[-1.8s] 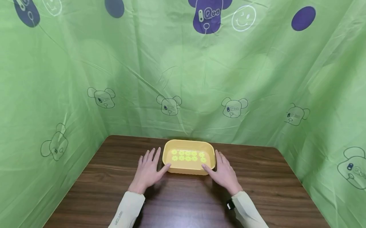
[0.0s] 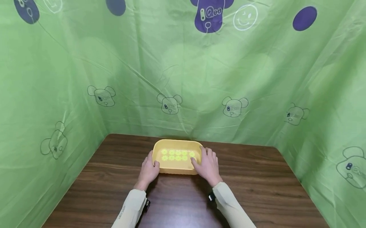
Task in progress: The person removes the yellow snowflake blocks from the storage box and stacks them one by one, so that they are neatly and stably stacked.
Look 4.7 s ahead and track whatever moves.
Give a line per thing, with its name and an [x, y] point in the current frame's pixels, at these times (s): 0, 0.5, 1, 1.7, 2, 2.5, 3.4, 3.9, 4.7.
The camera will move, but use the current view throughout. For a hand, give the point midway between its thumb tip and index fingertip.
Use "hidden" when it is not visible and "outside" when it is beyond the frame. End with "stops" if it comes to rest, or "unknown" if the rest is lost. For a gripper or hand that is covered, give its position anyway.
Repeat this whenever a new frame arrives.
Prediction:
yellow snowflake block: [185, 158] [185, 158] [182, 158] [185, 158] [194, 145] [227, 156] [227, 167] [227, 167] hidden
right hand: [195, 154] [185, 157] [184, 161] [187, 157] [192, 146] [225, 155] [226, 168] [226, 169] [218, 155]

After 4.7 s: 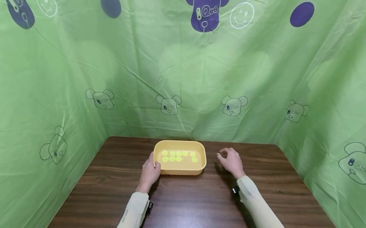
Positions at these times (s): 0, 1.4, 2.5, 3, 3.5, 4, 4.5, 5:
yellow snowflake block: [179, 159] [178, 159] [193, 148] [228, 154] [229, 166] stops
right hand: [219, 155] [178, 162] [192, 148] [226, 152] [228, 164] stops

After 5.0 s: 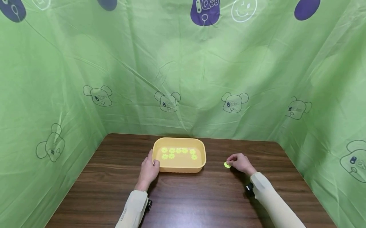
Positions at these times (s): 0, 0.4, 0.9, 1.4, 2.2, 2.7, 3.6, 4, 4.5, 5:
yellow snowflake block: [172, 156] [172, 156] [172, 156] [172, 156] [171, 157] [172, 157] [220, 149] [229, 160] [228, 164] [227, 165]
right hand: [227, 164] [227, 163] [206, 147] [171, 154] [174, 160] [173, 160] [221, 148] [230, 158] [228, 163] [228, 164]

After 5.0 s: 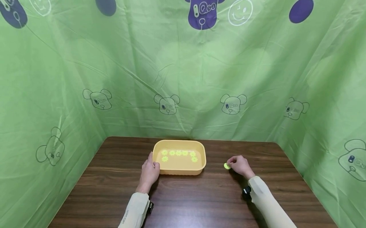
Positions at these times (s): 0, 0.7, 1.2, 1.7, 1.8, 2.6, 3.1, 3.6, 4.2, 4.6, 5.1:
yellow snowflake block: [165, 159] [165, 159] [165, 159] [165, 159] [165, 159] [165, 159] [164, 160] [163, 160] [164, 159] [172, 150] [201, 141]
right hand: [228, 165] [227, 160] [208, 142] [177, 151] [172, 154] [166, 163] [166, 164] [164, 163] [166, 160] [173, 151] [202, 142]

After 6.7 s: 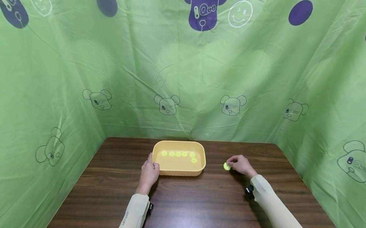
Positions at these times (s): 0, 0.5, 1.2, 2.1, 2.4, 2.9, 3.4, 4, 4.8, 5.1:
yellow snowflake block: [184, 154] [184, 154] [184, 154] [184, 154] [184, 154] [184, 154] [183, 154] [182, 153] [202, 142] [221, 147]
right hand: [228, 165] [228, 167] [228, 166] [213, 147] [191, 142] [185, 153] [185, 157] [186, 157] [203, 144] [222, 147]

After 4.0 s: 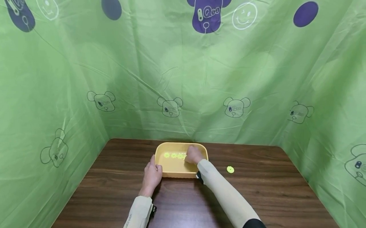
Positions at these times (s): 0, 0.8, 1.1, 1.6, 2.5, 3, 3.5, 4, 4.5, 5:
yellow snowflake block: [185, 156] [205, 145] [225, 150] [232, 163] [231, 168] stops
right hand: [189, 159] [206, 146] [226, 150] [234, 163] [231, 168] [231, 169] [232, 169] [226, 158] [197, 148] [180, 157]

